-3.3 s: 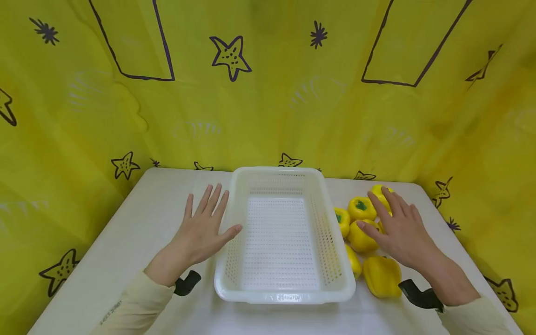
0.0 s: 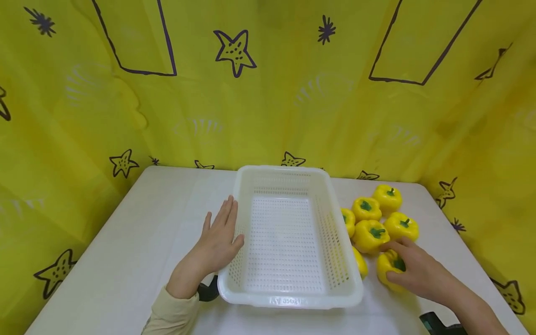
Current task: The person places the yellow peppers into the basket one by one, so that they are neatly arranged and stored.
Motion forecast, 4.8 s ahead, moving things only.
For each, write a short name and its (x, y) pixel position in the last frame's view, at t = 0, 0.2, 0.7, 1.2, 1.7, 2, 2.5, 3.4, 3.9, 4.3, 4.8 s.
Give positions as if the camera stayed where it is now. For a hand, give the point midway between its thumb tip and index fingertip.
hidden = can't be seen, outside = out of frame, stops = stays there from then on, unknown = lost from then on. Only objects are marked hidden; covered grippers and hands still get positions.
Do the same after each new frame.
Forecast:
yellow bell pepper: (392, 270) (390, 270) (396, 277) (395, 276) (394, 257) (388, 243) (370, 224) (330, 206) (316, 202) (306, 199) (299, 199)
right hand: (388, 264) (386, 266) (391, 274) (393, 277) (394, 260) (389, 246) (372, 223) (331, 208) (317, 204) (308, 200) (302, 200)

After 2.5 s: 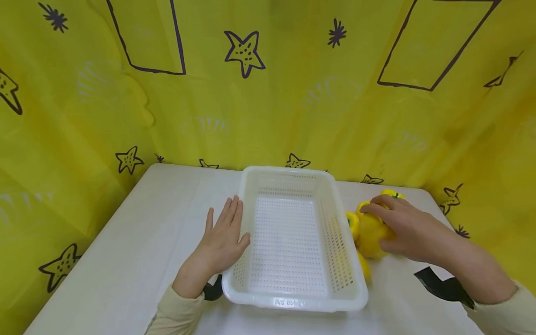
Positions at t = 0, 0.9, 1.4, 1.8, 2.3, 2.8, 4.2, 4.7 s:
yellow bell pepper: (375, 228) (336, 208) (322, 204) (311, 201) (305, 200) (294, 197) (266, 196) (260, 195)
right hand: (378, 226) (336, 210) (322, 206) (313, 202) (307, 202) (297, 198) (267, 197) (261, 194)

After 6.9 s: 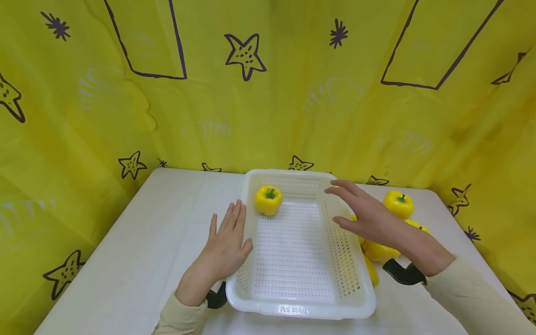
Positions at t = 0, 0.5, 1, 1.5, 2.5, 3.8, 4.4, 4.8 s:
right hand: (335, 207) (360, 224) (374, 240) (379, 253) (356, 275) (354, 274) (363, 277) (365, 275)

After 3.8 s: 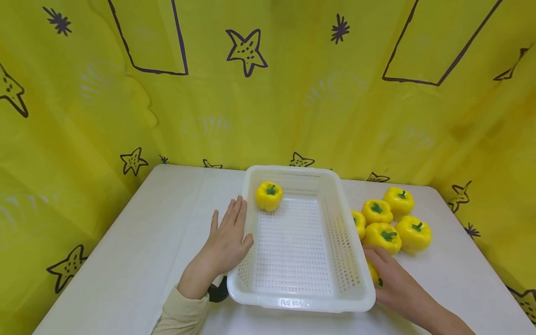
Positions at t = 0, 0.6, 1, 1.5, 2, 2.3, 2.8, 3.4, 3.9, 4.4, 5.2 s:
yellow bell pepper: (374, 273) (376, 271) (380, 272) (381, 272) (381, 271) (381, 271) (382, 271) (383, 273) (385, 256) (380, 236) (358, 214)
right hand: (354, 270) (363, 272) (365, 271) (370, 274) (368, 274) (367, 275) (370, 278) (380, 277) (387, 261) (380, 239) (355, 219)

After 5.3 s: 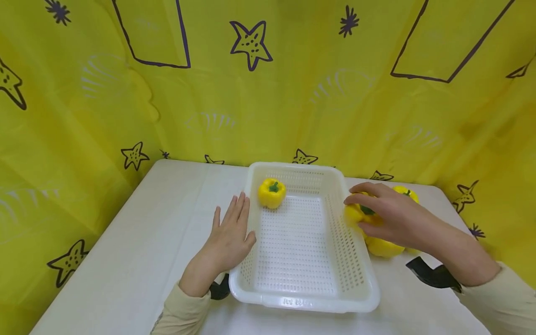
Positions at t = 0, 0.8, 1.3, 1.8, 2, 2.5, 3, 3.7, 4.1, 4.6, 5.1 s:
yellow bell pepper: (360, 212) (333, 203) (317, 201) (308, 200) (305, 198) (301, 198) stops
right hand: (358, 217) (331, 204) (316, 200) (309, 198) (305, 196) (300, 195) (296, 196) (298, 193) (304, 190) (327, 189) (358, 199)

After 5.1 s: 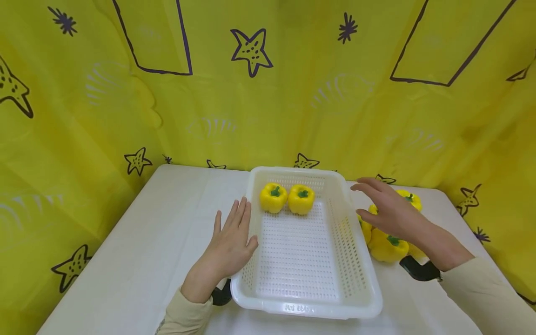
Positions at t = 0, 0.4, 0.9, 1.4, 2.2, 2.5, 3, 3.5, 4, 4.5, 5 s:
yellow bell pepper: (419, 233) (419, 233) (419, 233) (417, 242) (418, 238) (418, 237) (419, 240) (419, 237) (422, 228) (414, 214) (394, 205)
right hand: (359, 203) (380, 217) (398, 234) (404, 244) (415, 238) (417, 236) (420, 237) (419, 235) (424, 224) (414, 210) (393, 200)

